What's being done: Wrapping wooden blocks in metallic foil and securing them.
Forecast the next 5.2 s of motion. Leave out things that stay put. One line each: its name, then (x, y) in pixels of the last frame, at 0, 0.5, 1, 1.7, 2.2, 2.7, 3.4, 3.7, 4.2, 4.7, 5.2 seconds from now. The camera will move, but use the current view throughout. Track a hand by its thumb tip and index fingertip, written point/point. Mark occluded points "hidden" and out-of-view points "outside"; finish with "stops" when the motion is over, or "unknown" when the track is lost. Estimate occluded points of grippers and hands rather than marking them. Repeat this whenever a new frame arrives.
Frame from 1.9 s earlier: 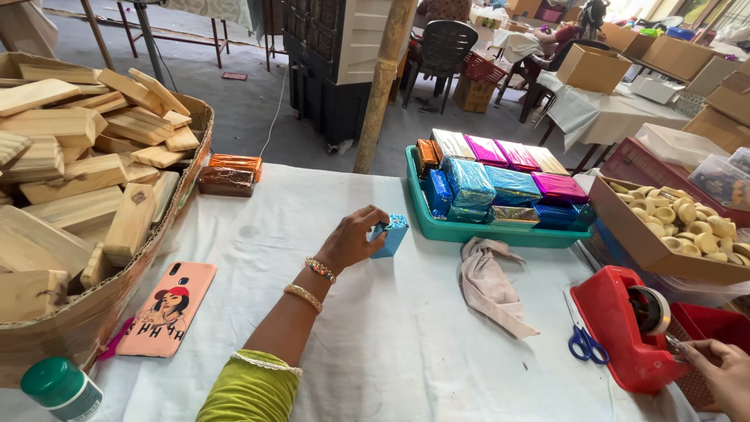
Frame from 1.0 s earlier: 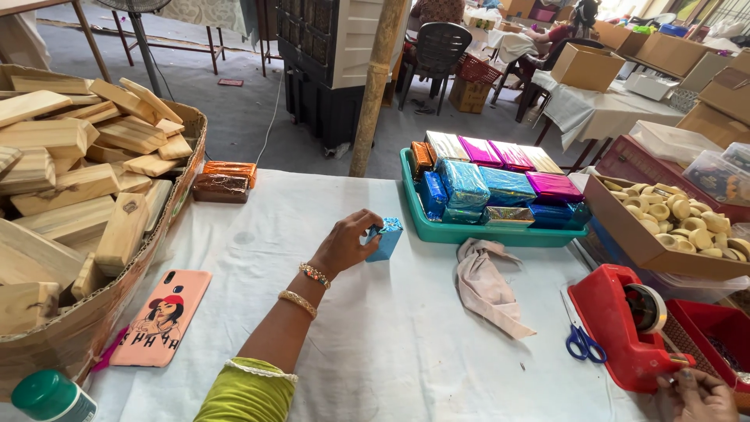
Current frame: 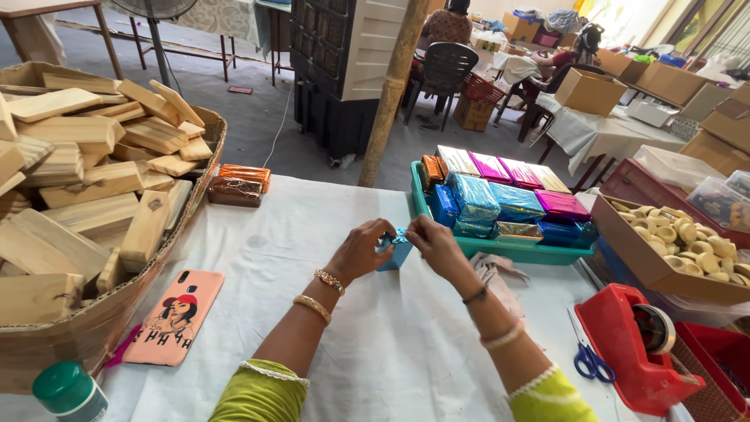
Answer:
blue foil-wrapped block: (395, 251) (393, 253) (397, 249) (394, 251) (384, 227) (336, 210) (251, 172) (250, 165) (240, 162) (244, 161) (246, 161)
left hand: (391, 245)/(391, 233) (391, 247)/(389, 234) (401, 253)/(396, 224) (398, 249)/(390, 238) (368, 220)/(352, 204) (332, 204)/(306, 201) (243, 165)/(222, 157) (283, 176)/(272, 163) (270, 169)/(264, 155) (272, 173)/(270, 158) (268, 174)/(260, 155)
right hand: (405, 233)/(412, 234) (396, 237)/(405, 226) (416, 227)/(416, 225) (404, 231)/(402, 231) (390, 245)/(392, 223) (367, 256)/(384, 221) (358, 266)/(361, 238) (357, 263)/(358, 238) (359, 264)/(360, 243) stops

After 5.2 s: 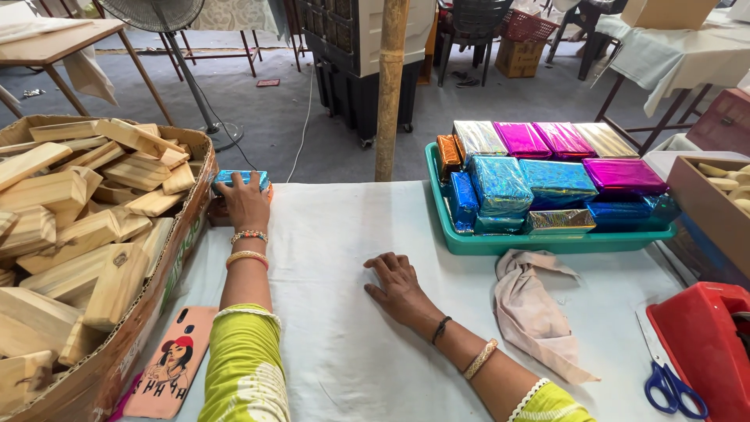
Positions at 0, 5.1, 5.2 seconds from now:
left hand: (266, 190)/(254, 172) outside outside
right hand: (367, 288)/(366, 267) (390, 292)/(385, 271) (389, 293)/(383, 272)

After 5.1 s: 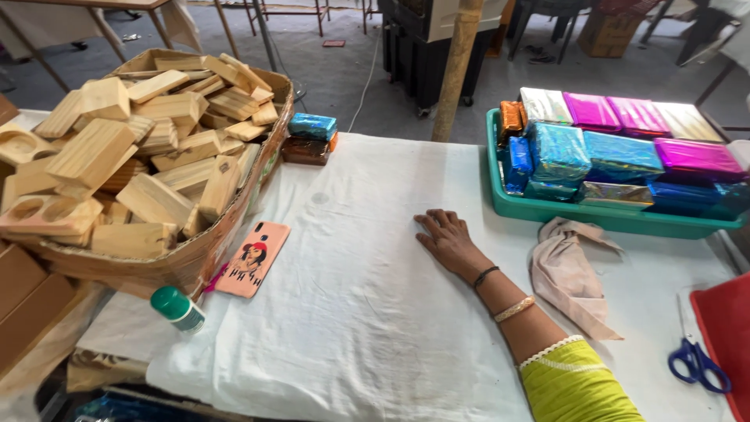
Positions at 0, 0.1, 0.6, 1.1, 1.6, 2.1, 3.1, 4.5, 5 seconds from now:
wooden box with swivel lid: hidden hidden hidden hidden (216, 60) (374, 133) (405, 223) (445, 284) (458, 275)
pale pink cloth: (570, 272) (570, 272) (570, 272) (570, 272) (570, 272) (570, 272) (433, 250) (444, 252) (491, 245)
left hand: outside outside (329, 390)/(330, 388) (233, 110)/(225, 79) (257, 79)/(235, 59) (363, 117)/(358, 84) (410, 230)/(395, 206) (436, 253)/(441, 238) (452, 274)/(445, 243)
right hand: (419, 236)/(417, 218) (417, 237)/(415, 219) (409, 237)/(407, 219) (410, 237)/(409, 219) (409, 238)/(409, 220) (415, 244)/(415, 222) (404, 271)/(411, 246) (443, 225)/(442, 227) (512, 196)/(497, 206)

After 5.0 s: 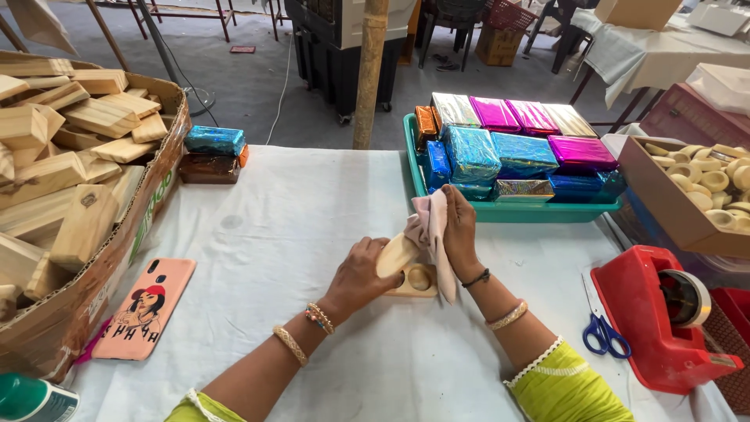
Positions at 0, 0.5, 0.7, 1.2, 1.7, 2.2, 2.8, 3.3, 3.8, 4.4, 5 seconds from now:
wooden box with swivel lid: (404, 272) (353, 233) (350, 234) (342, 239) (332, 234) (340, 235) (335, 237) (338, 237) (345, 236) stops
pale pink cloth: (432, 238) (392, 248) (386, 251) (392, 267) (428, 246) (445, 254) (445, 254) (445, 254) (445, 254) (445, 254) (455, 262)
small round wooden cup: hidden hidden hidden hidden hidden hidden hidden hidden (689, 157) (385, 260) (384, 262)
left hand: (399, 272)/(388, 242) (344, 233)/(333, 225) (345, 232)/(332, 222) (329, 226)/(316, 217) (302, 220)/(290, 210) (320, 232)/(309, 211) (317, 234)/(308, 215) (318, 235)/(312, 216) (332, 228)/(329, 214) (370, 236)/(393, 248) (378, 243)/(391, 255)
right hand: (447, 188)/(434, 200) (356, 276)/(356, 260) (368, 263)/(367, 248) (372, 268)/(365, 249) (427, 219)/(428, 204) (612, 140)/(619, 135) (695, 196)/(704, 179) (685, 208)/(703, 211) (672, 164)/(688, 162) (385, 259)/(377, 238) (429, 250)/(424, 237)

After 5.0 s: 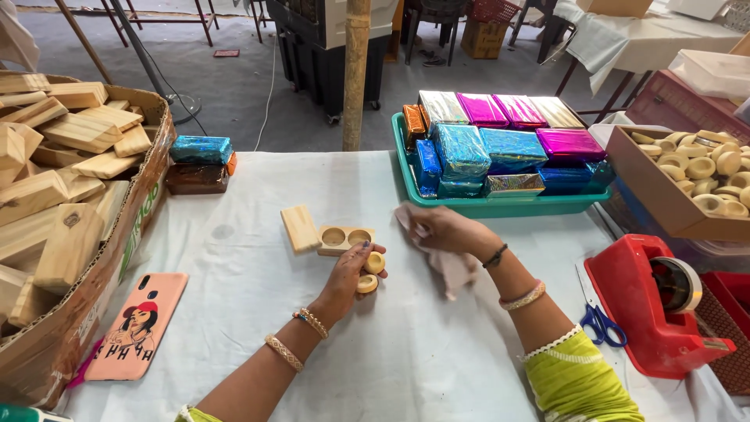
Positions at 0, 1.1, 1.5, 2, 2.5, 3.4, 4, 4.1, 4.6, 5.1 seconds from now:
wooden box with swivel lid: (328, 237) (328, 237) (328, 237) (328, 237) (328, 237) (338, 242) (340, 239) (343, 240) (348, 245) (324, 230)
pale pink cloth: (445, 258) (420, 260) (420, 269) (418, 264) (362, 280) (453, 243) (453, 243) (453, 243) (459, 269) (500, 251)
small round wooden cup: (375, 263) (332, 228) hidden hidden hidden (335, 240) hidden hidden hidden hidden
small round wooden cup: (367, 284) (329, 253) (322, 259) hidden hidden (355, 241) (355, 242) (355, 242) hidden hidden
left hand: (368, 244)/(382, 255) (337, 220)/(332, 217) (331, 229)/(321, 221) (335, 236)/(332, 238) (345, 239)/(349, 226) (329, 233)/(331, 213) (332, 241)/(321, 206) (342, 248)/(332, 213) (352, 263)/(344, 222) (331, 246)/(313, 206)
right hand: (419, 248)/(414, 236) (410, 233)/(414, 227) (418, 262)/(401, 234) (412, 250)/(395, 229) (357, 273)/(349, 257) (367, 256)/(353, 231) (362, 259)/(361, 221) (362, 259)/(361, 222) (436, 274)/(411, 234) (486, 227)/(497, 214)

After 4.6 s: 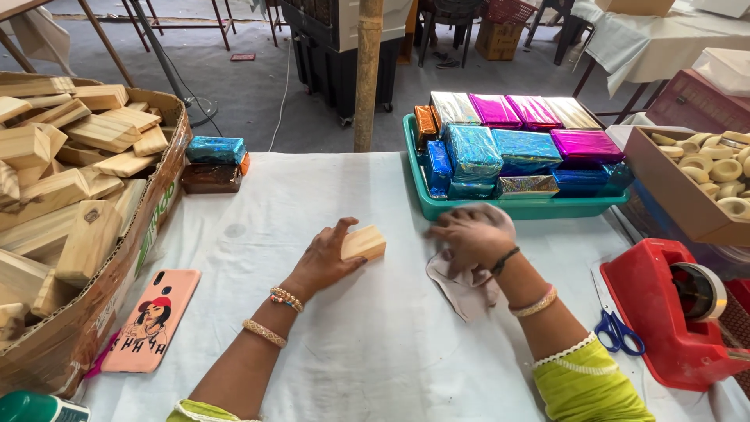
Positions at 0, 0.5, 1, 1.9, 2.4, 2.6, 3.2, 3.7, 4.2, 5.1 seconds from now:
wooden box with swivel lid: (361, 245) (338, 230) (313, 242) (290, 266) stops
pale pink cloth: (471, 270) (515, 253) (513, 247) hidden hidden hidden hidden hidden hidden hidden
left hand: (365, 263)/(357, 223) (345, 246)/(327, 206) (326, 271)/(304, 239) outside outside outside outside outside outside outside
right hand: (448, 274)/(424, 235) (500, 228)/(511, 216) (395, 250)/(411, 250) (405, 226)/(424, 236) unknown

